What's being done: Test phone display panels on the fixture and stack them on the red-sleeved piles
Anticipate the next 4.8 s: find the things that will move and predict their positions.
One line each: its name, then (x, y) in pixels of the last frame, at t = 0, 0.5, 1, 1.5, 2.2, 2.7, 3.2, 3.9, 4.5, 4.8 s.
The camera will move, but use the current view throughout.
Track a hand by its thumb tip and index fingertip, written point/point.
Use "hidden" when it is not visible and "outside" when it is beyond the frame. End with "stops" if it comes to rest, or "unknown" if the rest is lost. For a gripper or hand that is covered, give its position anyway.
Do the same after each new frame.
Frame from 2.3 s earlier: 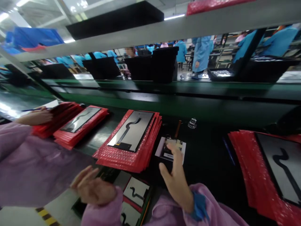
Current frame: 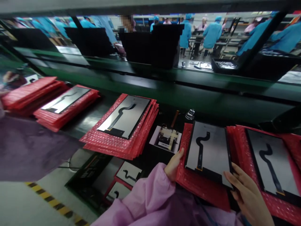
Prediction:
display panel with black flex cable: (208, 153) (201, 152) (201, 153) (200, 149) stops
red bubble sleeve: (205, 164) (200, 160) (200, 158) (199, 151) stops
blue pen: (222, 144) (222, 144) (222, 144) (221, 136) (216, 186) (225, 177) (213, 174) (266, 190) outside outside
blue pen cap: hidden hidden hidden hidden (197, 190) (176, 165) (177, 167) (173, 168) (166, 166) (169, 167)
left hand: (187, 146)/(191, 150) (188, 160)/(183, 144) (188, 184)/(184, 158) (184, 170)/(187, 157) (205, 194)/(199, 201) (179, 169)/(177, 166) (179, 167)/(177, 165) (177, 166)/(175, 164) (168, 166)/(170, 161) (172, 167)/(173, 164)
right hand: (223, 173)/(227, 163) (210, 168)/(212, 161) (212, 170)/(214, 160) (225, 146)/(223, 142) (199, 184)/(198, 192) (209, 162)/(213, 164) (202, 162)/(206, 173) unknown

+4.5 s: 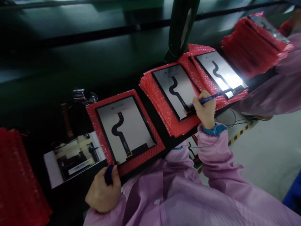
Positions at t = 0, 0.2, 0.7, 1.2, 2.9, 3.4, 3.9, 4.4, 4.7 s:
blue pen: (211, 98) (218, 102) (155, 145) (148, 143) (146, 109) stops
blue pen cap: (109, 174) (105, 179) (127, 171) hidden hidden hidden hidden hidden hidden
orange fixture ribbon cable: (67, 121) (67, 121) (67, 121) (67, 121) (75, 130) (90, 136) (92, 137) stops
left hand: (113, 170)/(109, 165) (111, 172)/(108, 170) (128, 174)/(135, 164) (110, 174)/(133, 168) (75, 129)/(84, 129) (90, 135)/(96, 138) (92, 137)/(99, 139) stops
right hand: (194, 97)/(200, 104) (200, 97)/(205, 107) (127, 149)/(137, 161) (109, 158)/(94, 165) (96, 129)/(107, 139) (99, 135)/(107, 138) stops

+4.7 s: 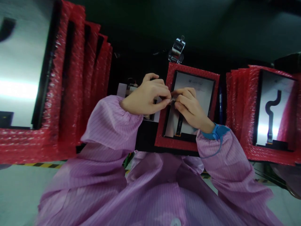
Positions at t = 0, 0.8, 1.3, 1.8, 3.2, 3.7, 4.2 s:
display panel with black flex cable: (190, 107) (190, 107) (190, 107) (188, 109) hidden (166, 87) (168, 87)
orange fixture ribbon cable: (164, 99) (164, 100) (156, 89) (156, 89) hidden hidden hidden
left hand: (168, 100)/(167, 105) (173, 101)/(169, 102) (152, 120)/(153, 110) (160, 124)/(156, 109) unknown
right hand: (175, 103)/(175, 109) (171, 106)/(170, 108) (207, 128)/(206, 122) (206, 138)/(207, 128) (173, 131)/(174, 108) (180, 141)/(250, 90) (164, 96)/(158, 76)

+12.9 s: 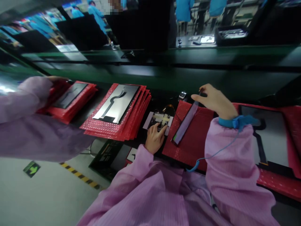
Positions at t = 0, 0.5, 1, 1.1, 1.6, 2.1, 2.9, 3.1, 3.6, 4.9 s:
display panel with black flex cable: (187, 119) (190, 125) (192, 129) (191, 130) (190, 132) (190, 132) (190, 132) (189, 131) (197, 130) (113, 107)
orange fixture ribbon cable: (171, 107) (171, 107) (171, 107) (171, 107) (170, 117) (171, 118) (167, 104) stops
left hand: (161, 133)/(166, 126) (166, 137)/(170, 127) (168, 139)/(173, 129) (168, 139)/(173, 129) (168, 114)/(170, 113) (171, 120)/(170, 123) (177, 142)/(175, 126) (179, 149)/(178, 135) (180, 144)/(172, 127) unknown
right hand: (191, 96)/(197, 92) (202, 100)/(208, 92) (207, 111)/(209, 102) (205, 114)/(206, 106) (170, 119)/(171, 122) (173, 123)/(173, 124) (198, 109)/(197, 106) (199, 108)/(196, 110) (223, 100)/(218, 102) (176, 125)/(174, 117)

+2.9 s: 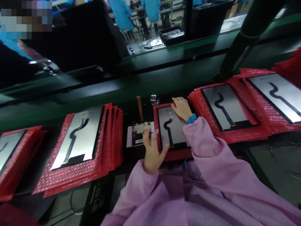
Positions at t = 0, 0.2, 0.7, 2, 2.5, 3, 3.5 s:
display panel with black flex cable: (173, 127) (173, 127) (176, 124) (76, 142) stops
red bubble sleeve: (173, 132) (173, 131) (173, 127) hidden (77, 151) stops
display panel on red bubble sleeve: (226, 107) (226, 107) (226, 107) (226, 107) (226, 107) (226, 109) (198, 130)
left hand: (166, 142)/(157, 129) (171, 148)/(164, 135) (168, 143)/(155, 131) unknown
right hand: (172, 104)/(170, 102) (172, 103)/(170, 106) (185, 89)/(183, 92) (159, 127)/(153, 121) (202, 139)/(200, 129) (228, 139)/(223, 138) (227, 159)/(235, 148)

